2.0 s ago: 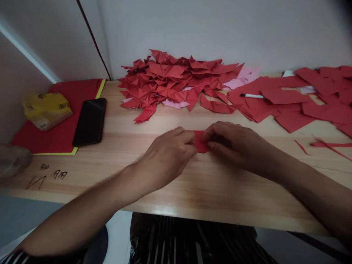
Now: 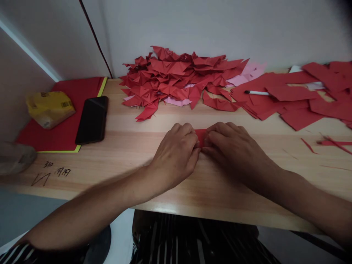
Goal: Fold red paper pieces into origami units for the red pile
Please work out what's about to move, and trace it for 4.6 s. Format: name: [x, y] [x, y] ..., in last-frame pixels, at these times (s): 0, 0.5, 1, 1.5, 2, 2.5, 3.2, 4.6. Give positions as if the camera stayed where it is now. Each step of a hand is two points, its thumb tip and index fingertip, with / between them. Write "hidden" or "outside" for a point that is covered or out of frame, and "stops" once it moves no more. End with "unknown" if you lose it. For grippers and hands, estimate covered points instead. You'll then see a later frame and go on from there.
folded red paper piece: [201, 138] [202, 137] [201, 140] [200, 139] [201, 141] [201, 140] [200, 145] [203, 146]
left hand: [197, 147]/[196, 151] [196, 146]/[197, 149] [196, 153]/[195, 159] [195, 149]/[199, 155] [196, 148]/[200, 154] [196, 151]/[199, 159] [194, 151]/[196, 161] [187, 149]/[195, 158]
right hand: [203, 145]/[207, 147] [206, 144]/[207, 146] [209, 145]/[206, 145] [207, 140]/[207, 143] [208, 142]/[206, 143] [207, 145]/[206, 143] [207, 148]/[206, 145] [210, 150]/[200, 145]

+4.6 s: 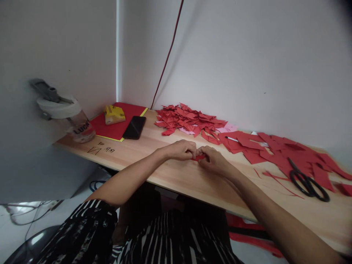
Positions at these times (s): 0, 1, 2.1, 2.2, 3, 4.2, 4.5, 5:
left hand: [189, 155]/[193, 161] [191, 157]/[194, 158] [187, 163]/[196, 162] stops
right hand: [202, 160]/[197, 157] [202, 160]/[197, 156] [198, 170]/[197, 161] [197, 171]/[196, 161] [199, 171]/[197, 162] [196, 171]/[196, 163] stops

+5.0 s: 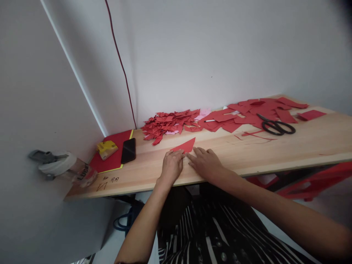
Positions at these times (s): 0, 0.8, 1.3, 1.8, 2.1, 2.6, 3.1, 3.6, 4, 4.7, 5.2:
left hand: [181, 157]/[186, 157] [184, 151]/[184, 150] [184, 150]/[184, 148] [182, 144]/[183, 146] [182, 147]/[181, 148] [182, 146]/[180, 148] [184, 150]/[181, 150] [182, 147]/[184, 147] [182, 149]/[184, 148] [183, 149]/[185, 147] [184, 152]/[187, 146]
right hand: [191, 161]/[188, 154] [188, 150]/[190, 151] [188, 149]/[190, 149] [185, 141]/[187, 141] [185, 141]/[185, 140] [185, 141]/[186, 142] [187, 141]/[190, 143] [187, 140]/[191, 144] [187, 141]/[191, 144] [188, 139]/[189, 142] [192, 142]/[187, 143]

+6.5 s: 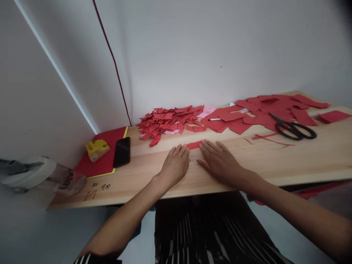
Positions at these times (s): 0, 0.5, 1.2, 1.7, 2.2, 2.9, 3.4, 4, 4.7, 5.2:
folded red paper piece: [193, 146] [190, 146] [201, 181] [197, 186] [189, 145] [189, 143] stops
left hand: [187, 159]/[189, 150] [189, 160]/[189, 151] [191, 199]/[200, 190] [192, 193]/[200, 191] [186, 141]/[186, 143] [186, 138]/[185, 143] [188, 139]/[187, 144] [188, 141]/[187, 147] [184, 139]/[183, 145] [186, 142]/[186, 146]
right hand: [199, 159]/[200, 146] [191, 156]/[190, 145] [214, 193]/[204, 181] [203, 188]/[198, 190] [189, 140]/[199, 142] [190, 137]/[200, 139] [190, 136]/[200, 139] [192, 139]/[192, 144] [195, 133]/[193, 135] [190, 139]/[193, 145]

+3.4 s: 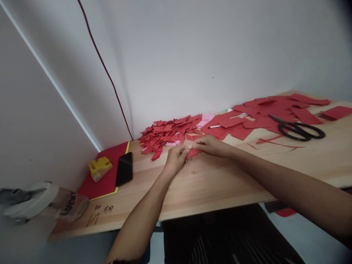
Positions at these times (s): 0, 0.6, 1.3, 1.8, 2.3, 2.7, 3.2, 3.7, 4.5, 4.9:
left hand: [189, 150]/[190, 155] [190, 152]/[190, 158] [186, 151]/[185, 157] [188, 153]/[188, 158] [181, 153]/[183, 156] [185, 152]/[187, 154] [183, 150]/[184, 153] [190, 153]/[188, 156] [182, 145]/[178, 139] [188, 153]/[188, 157]
right hand: [192, 147]/[202, 150] [193, 150]/[195, 155] [197, 143]/[195, 146] [192, 150]/[195, 156] [194, 146]/[198, 151] [194, 148]/[197, 154] [195, 145]/[199, 151] [196, 138]/[199, 142] [192, 145]/[195, 150] [191, 151]/[194, 156]

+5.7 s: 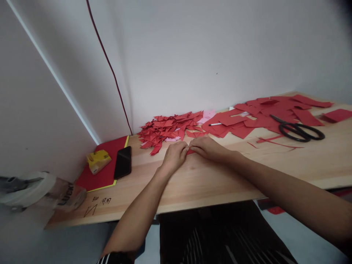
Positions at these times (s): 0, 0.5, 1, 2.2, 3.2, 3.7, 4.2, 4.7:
left hand: [187, 148]/[188, 153] [181, 148]/[180, 153] [178, 145]/[176, 148] [187, 150]/[185, 154] [181, 153]/[186, 151] [184, 152]/[187, 153] [186, 151]/[189, 148] [185, 151]/[190, 150]
right hand: [192, 148]/[193, 153] [195, 146]/[200, 152] [197, 145]/[202, 150] [195, 142]/[196, 147] [198, 149]/[194, 151] [194, 148]/[195, 153] [193, 148]/[195, 154] [195, 149]/[193, 152]

